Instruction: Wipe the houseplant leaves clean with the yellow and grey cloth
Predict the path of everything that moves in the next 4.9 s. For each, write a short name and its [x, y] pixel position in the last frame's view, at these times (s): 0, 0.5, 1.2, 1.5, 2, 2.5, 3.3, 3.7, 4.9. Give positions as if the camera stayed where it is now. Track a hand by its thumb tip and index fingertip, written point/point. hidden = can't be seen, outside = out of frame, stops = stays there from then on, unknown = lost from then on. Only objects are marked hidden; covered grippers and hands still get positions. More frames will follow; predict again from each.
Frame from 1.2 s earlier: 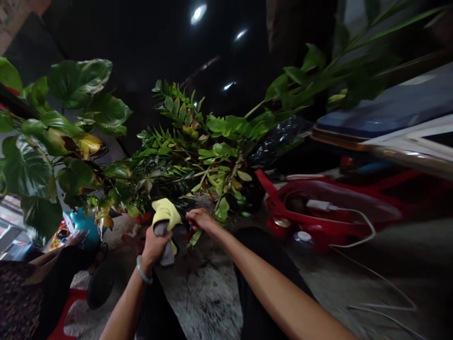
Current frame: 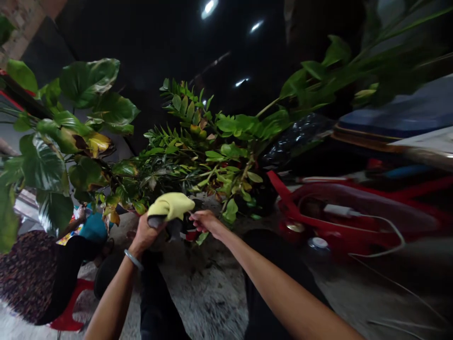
yellow and grey cloth: [171, 210] [175, 222] [126, 198] [173, 238] [163, 231] [165, 222] [157, 171] [157, 184] [143, 205]
left hand: [167, 222]/[164, 215] [162, 233]/[160, 223] [135, 211]/[130, 207] [165, 242]/[165, 232] [156, 233]/[156, 225] [160, 226]/[157, 218] [160, 193]/[157, 187] [154, 202]/[152, 195] [143, 217]/[141, 209]

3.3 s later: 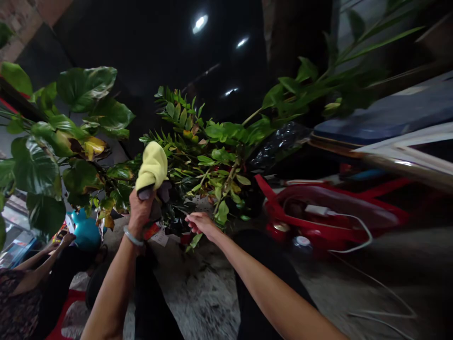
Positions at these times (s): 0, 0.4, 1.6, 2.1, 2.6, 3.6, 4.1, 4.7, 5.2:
yellow and grey cloth: [153, 174] [153, 186] [139, 207] [127, 204] [130, 209] [173, 210] [176, 217] [146, 224] [149, 235]
left hand: [156, 194]/[153, 189] [150, 203]/[148, 197] [139, 219]/[136, 211] [132, 217]/[128, 210] [133, 220]/[128, 211] [167, 214]/[166, 207] [164, 222]/[167, 212] [137, 232]/[135, 223] [141, 240]/[142, 230]

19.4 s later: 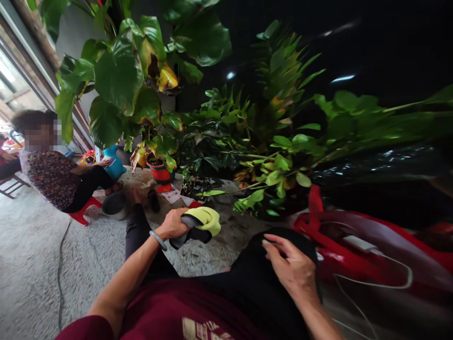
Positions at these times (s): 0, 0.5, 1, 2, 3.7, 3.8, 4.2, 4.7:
yellow and grey cloth: [200, 223] [204, 229] [207, 227] hidden [212, 218] [214, 218] [216, 211] [238, 222]
left hand: [191, 226]/[198, 217] [194, 231]/[199, 226] [196, 229]/[202, 223] unknown
right hand: [264, 241]/[263, 237] [257, 242]/[256, 240] [260, 242]/[256, 241] [257, 236]/[254, 235] [265, 244]/[259, 243] [267, 246]/[261, 245] [231, 235]/[226, 223] [228, 229]/[229, 228]

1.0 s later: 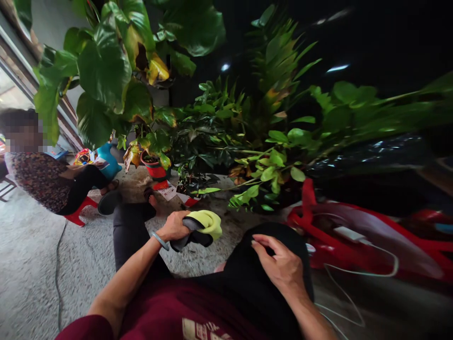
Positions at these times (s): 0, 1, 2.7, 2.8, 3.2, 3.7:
yellow and grey cloth: [202, 227] hidden [207, 218] [209, 217] [211, 211] [233, 221]
right hand: [255, 241]/[251, 238] [252, 234]/[249, 232] [260, 242]/[254, 240] [262, 244]/[256, 242] [225, 236]/[221, 222] [223, 229]/[224, 227]

